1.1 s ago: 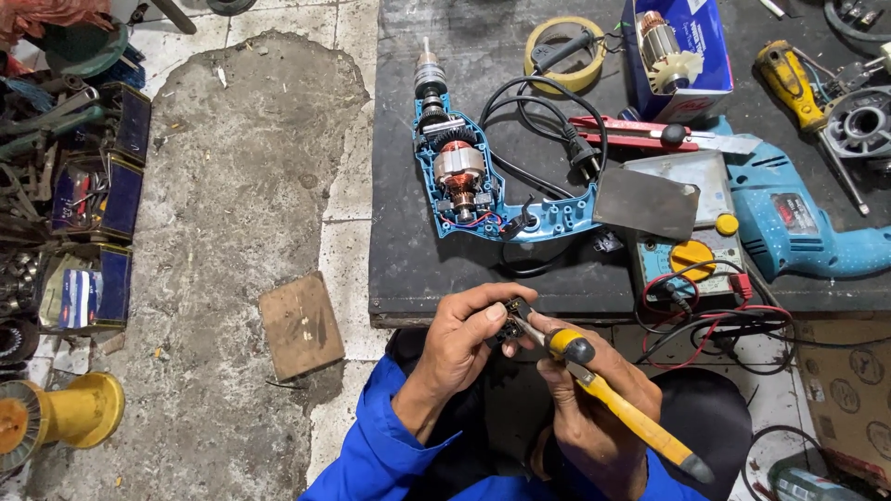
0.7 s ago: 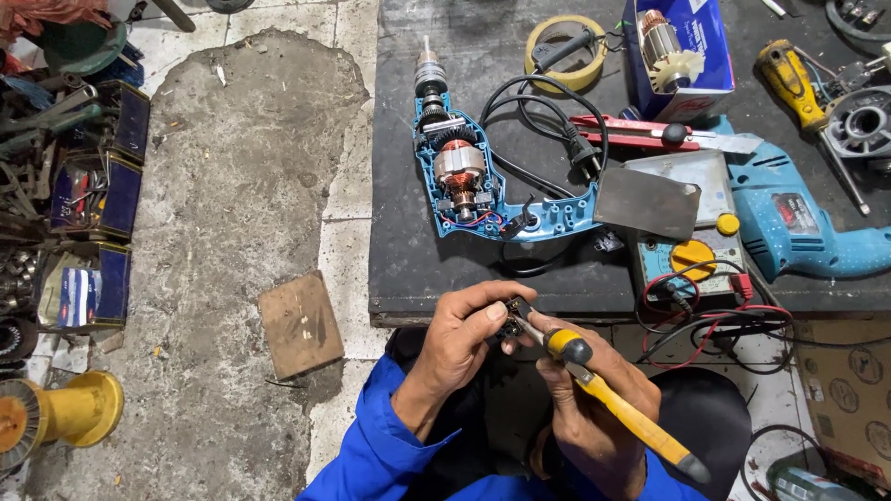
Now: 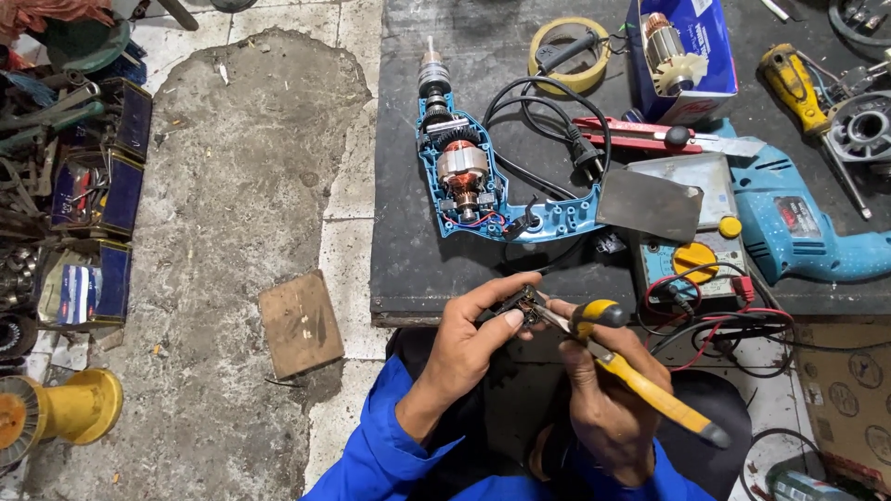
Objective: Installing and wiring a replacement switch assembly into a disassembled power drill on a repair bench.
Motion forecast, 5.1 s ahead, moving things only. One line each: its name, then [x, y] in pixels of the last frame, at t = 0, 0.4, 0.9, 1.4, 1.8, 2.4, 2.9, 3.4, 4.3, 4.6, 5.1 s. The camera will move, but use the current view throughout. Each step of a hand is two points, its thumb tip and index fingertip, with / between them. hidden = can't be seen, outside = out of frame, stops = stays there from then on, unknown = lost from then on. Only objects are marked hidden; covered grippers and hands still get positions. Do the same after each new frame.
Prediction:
yellow and black needle-nose pliers: [606, 348] [709, 286] [695, 283] [627, 314] [606, 330] [690, 347] [634, 343] [583, 331] stops
small black drill switch assembly: [517, 306] [514, 297] [504, 296] [491, 297] [494, 299] [497, 292] [503, 293] [510, 295] stops
left hand: [521, 313]/[537, 277] [512, 306]/[526, 269] [502, 307]/[517, 266] [505, 304]/[508, 267] [511, 306]/[517, 270] [516, 296]/[517, 255] [523, 295]/[521, 254] [528, 297]/[527, 257] [530, 296]/[531, 256] [530, 296]/[533, 258] [532, 297]/[538, 261]
right hand: [565, 342]/[574, 325] [652, 301]/[669, 278] [690, 291]/[673, 255] [619, 328]/[624, 293] [591, 367]/[605, 309] [656, 390]/[660, 338] [612, 370]/[603, 339] [594, 364]/[604, 344] [602, 358]/[614, 348] stops

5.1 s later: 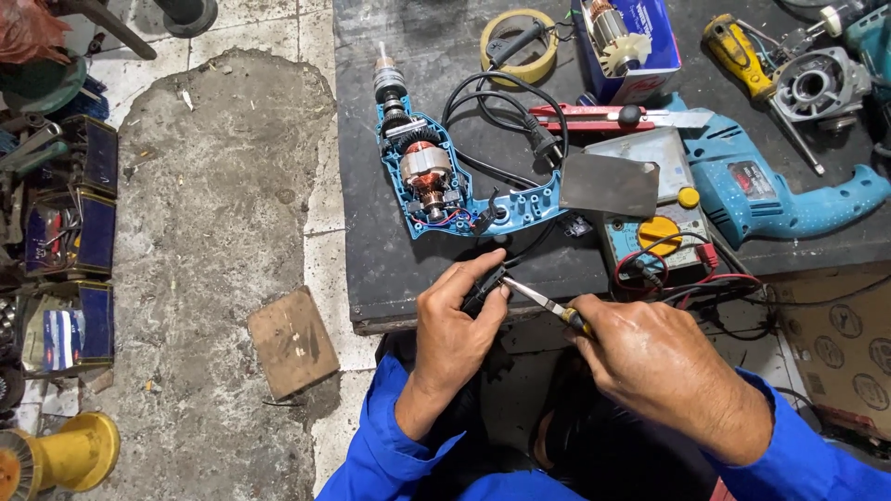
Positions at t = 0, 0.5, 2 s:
yellow and black needle-nose pliers: [564, 313] [557, 315] [537, 325]
right hand: [577, 339]/[588, 330] [565, 340]/[584, 334] [542, 350]/[562, 350]

